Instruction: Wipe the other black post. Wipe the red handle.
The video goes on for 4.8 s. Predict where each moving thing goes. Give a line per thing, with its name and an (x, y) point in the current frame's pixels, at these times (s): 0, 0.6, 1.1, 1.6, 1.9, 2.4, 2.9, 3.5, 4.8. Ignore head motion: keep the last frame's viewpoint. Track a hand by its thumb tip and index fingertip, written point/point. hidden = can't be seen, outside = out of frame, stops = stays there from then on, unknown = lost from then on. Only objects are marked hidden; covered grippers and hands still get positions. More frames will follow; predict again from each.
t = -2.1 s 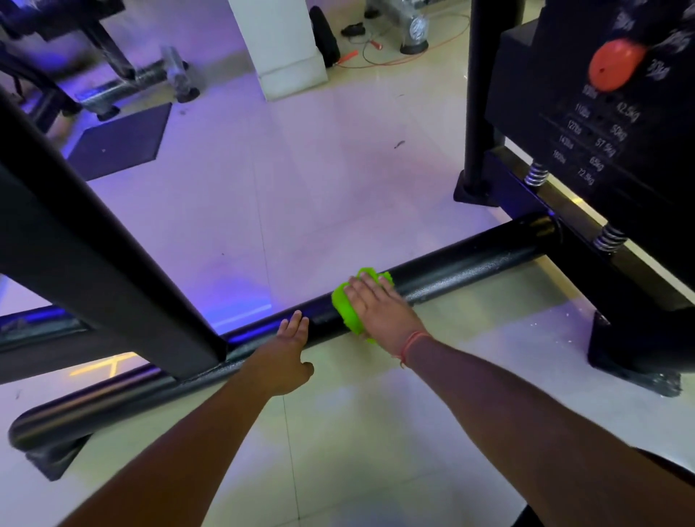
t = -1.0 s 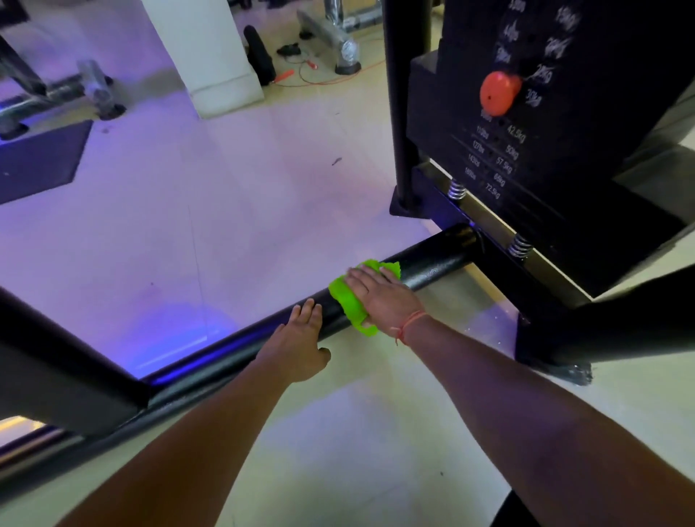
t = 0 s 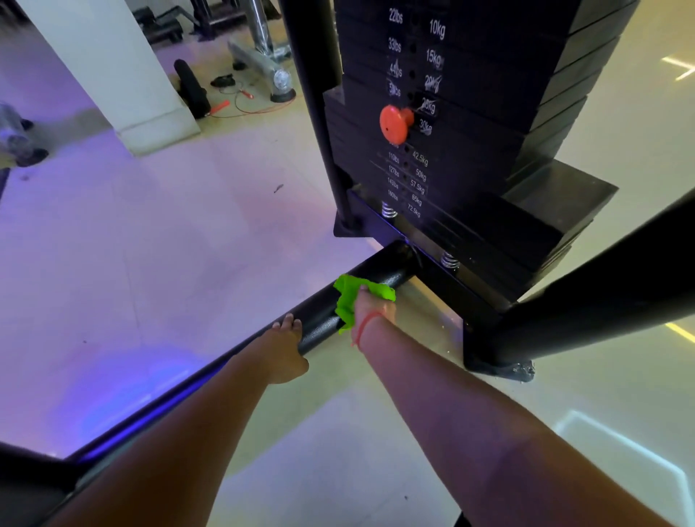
green cloth: (356, 297) (389, 275) (390, 273) (378, 283) (367, 287) (334, 325) (200, 418) hidden hidden
left hand: (302, 356)/(300, 314) (296, 361)/(299, 316) (296, 358)/(298, 316) (310, 344)/(298, 315) (314, 344)/(299, 315) (289, 341)/(290, 326) (189, 419)/(173, 416) unknown
right hand: (360, 286)/(355, 285) (398, 263)/(380, 263) (399, 266)/(384, 261) (388, 276)/(370, 272) (374, 280)/(367, 283) (338, 314)/(319, 317) (209, 404)/(189, 389) unknown

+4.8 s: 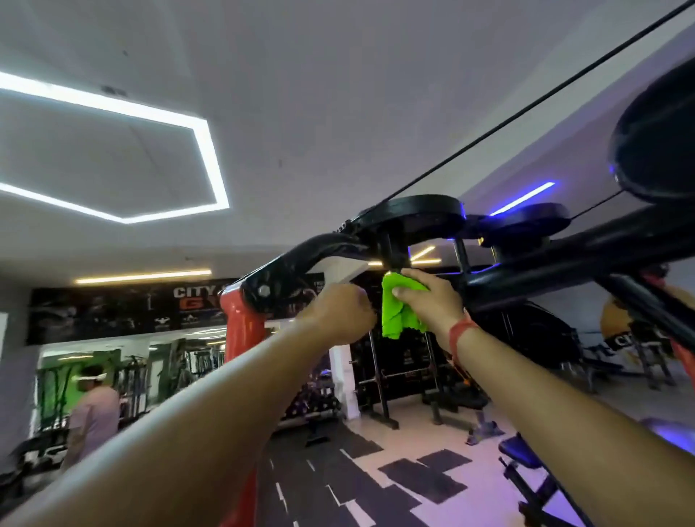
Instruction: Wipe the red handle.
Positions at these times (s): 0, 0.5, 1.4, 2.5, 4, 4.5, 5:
green cloth: (400, 304) (366, 254) (341, 249) (328, 256) (286, 300) (278, 280) (276, 312)
left hand: (366, 308)/(360, 318) (340, 248)/(339, 248) (318, 241)/(311, 251) (298, 252)/(299, 259) (235, 281)/(259, 314) (241, 299)/(255, 330) (211, 334)/(254, 337)
right hand: (391, 290)/(399, 271) (368, 244)/(370, 228) (340, 246)/(331, 227) (323, 257)/(323, 234) (290, 293)/(281, 265) (281, 287)/(270, 260) (289, 321)/(273, 291)

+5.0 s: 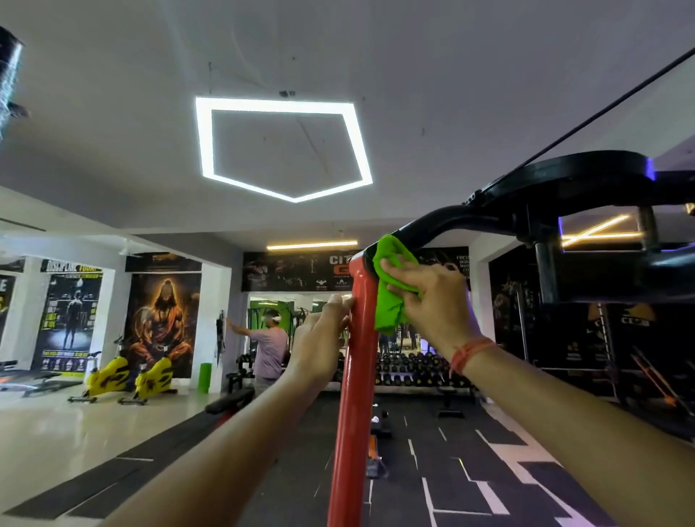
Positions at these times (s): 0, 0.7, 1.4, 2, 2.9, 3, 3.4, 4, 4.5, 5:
green cloth: (391, 280) (365, 308) (356, 387) (358, 451) outside outside outside outside outside outside
left hand: (337, 292)/(369, 299) (314, 363)/(346, 373) (302, 455)/(342, 465) (299, 524)/outside outside outside outside outside outside outside
right hand: (403, 289)/(388, 262) (370, 331)/(362, 308) (372, 414)/(346, 391) (373, 467)/(349, 448) outside outside outside outside outside outside

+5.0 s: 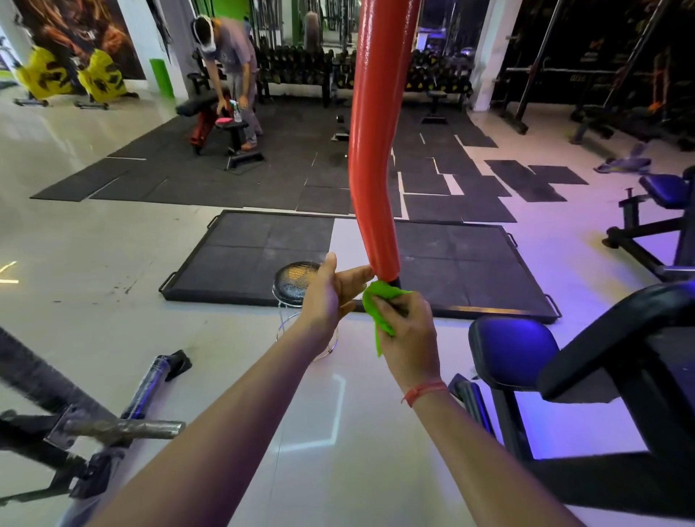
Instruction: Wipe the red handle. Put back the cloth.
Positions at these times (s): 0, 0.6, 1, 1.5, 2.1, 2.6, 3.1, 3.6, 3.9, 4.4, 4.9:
green cloth: (381, 309) (394, 326) (384, 311) (391, 320) (389, 335) (399, 356) (390, 350) (389, 359) (379, 399) (311, 437) (248, 438)
left hand: (330, 257)/(378, 272) (337, 274)/(374, 287) (336, 277)/(378, 288) (352, 293)/(389, 297) (355, 303)/(386, 314) (356, 313)/(378, 315) (355, 326)/(383, 327) (353, 327)/(372, 325) (361, 368)/(364, 365) (291, 425)/(296, 426) (243, 427)/(244, 413)
right hand: (375, 312)/(376, 297) (388, 336)/(404, 303) (380, 315)/(398, 296) (386, 322)/(409, 288) (388, 336)/(406, 303) (399, 355)/(415, 327) (390, 352)/(403, 323) (389, 362)/(398, 333) (378, 394)/(377, 377) (313, 420)/(301, 408) (259, 428)/(253, 439)

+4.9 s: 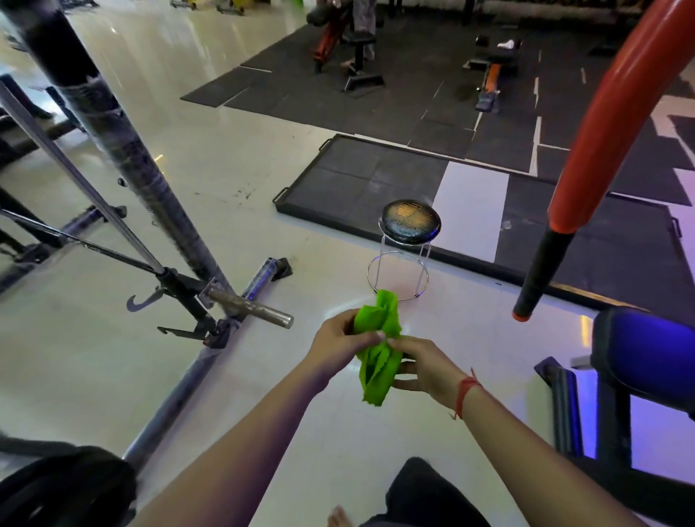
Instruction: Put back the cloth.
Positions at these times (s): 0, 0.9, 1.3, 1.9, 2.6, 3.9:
green cloth: (379, 346) (386, 217) (393, 160) (397, 158) (425, 117) (408, 176)
left hand: (381, 335)/(380, 323) (372, 191)/(384, 181) (386, 121)/(393, 129) (383, 157)/(389, 148) (429, 104)/(428, 109) (417, 164)/(425, 177)
right hand: (388, 341)/(379, 348) (392, 219)/(388, 212) (430, 147)/(413, 150) (404, 168)/(409, 158) (438, 107)/(436, 124) (398, 175)/(403, 192)

